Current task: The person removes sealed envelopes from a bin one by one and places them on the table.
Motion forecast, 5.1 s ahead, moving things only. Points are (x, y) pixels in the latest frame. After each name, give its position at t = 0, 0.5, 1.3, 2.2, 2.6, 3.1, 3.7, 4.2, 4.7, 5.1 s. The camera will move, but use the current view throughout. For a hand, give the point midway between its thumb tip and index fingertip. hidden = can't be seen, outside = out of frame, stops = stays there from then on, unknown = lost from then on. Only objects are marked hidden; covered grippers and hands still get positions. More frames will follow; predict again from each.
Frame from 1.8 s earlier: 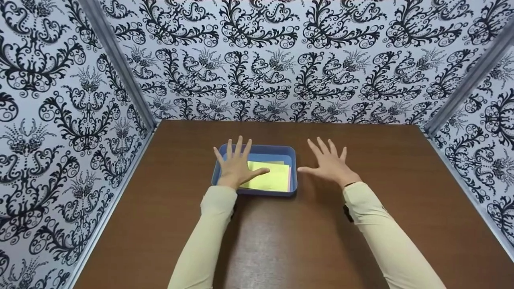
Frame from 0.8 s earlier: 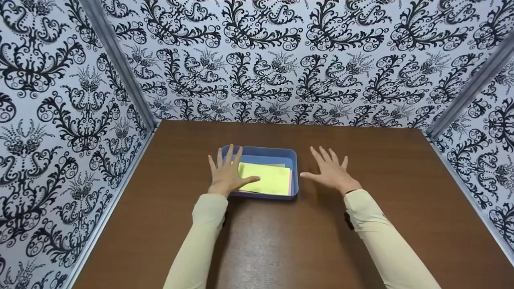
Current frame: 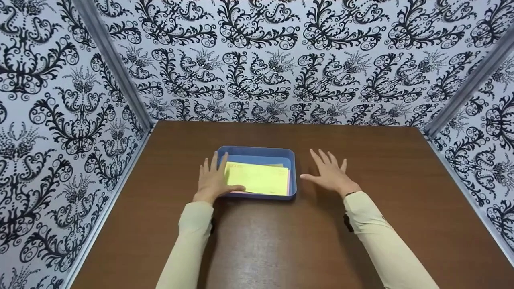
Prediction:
left hand: (237, 172) (227, 176) (228, 180) stops

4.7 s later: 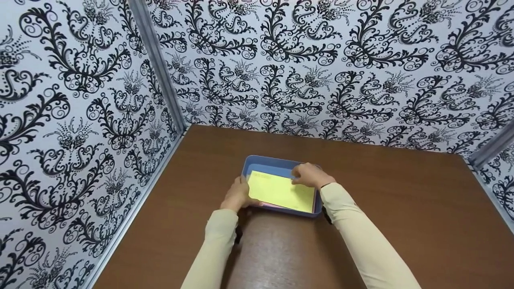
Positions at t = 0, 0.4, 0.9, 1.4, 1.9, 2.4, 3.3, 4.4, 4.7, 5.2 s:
right hand: (293, 182) (297, 188) (296, 185) (296, 182) (296, 179) (297, 180) (308, 191) (312, 204) stops

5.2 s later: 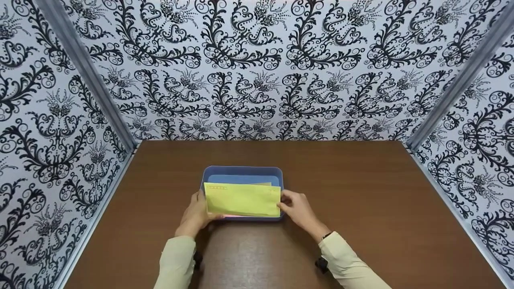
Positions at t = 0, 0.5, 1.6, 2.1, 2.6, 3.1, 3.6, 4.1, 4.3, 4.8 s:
yellow envelope: (243, 200) (245, 197) (253, 190) (255, 186) (256, 183) (260, 180) (262, 179) (266, 176) stops
right hand: (278, 205) (281, 201) (288, 195) (290, 192) (292, 189) (295, 188) (297, 188) (301, 187) stops

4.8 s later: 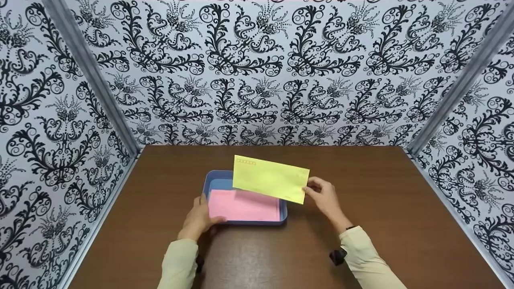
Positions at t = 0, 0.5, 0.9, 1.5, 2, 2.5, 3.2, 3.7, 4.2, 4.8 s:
yellow envelope: (271, 179) (272, 178) (275, 177) (280, 176) (284, 174) (287, 173) (293, 169) (298, 166) (304, 163) (309, 165)
right hand: (305, 190) (306, 189) (309, 188) (314, 187) (317, 186) (320, 185) (324, 182) (329, 180) (332, 176) (336, 174)

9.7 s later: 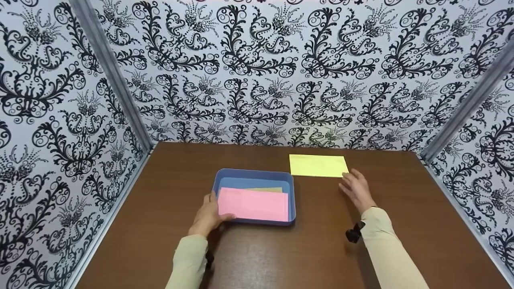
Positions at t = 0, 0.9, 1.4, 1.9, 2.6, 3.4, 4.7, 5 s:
right hand: (350, 175) (341, 175) (331, 171) (320, 169) (308, 166) (296, 168) (281, 169) (278, 172)

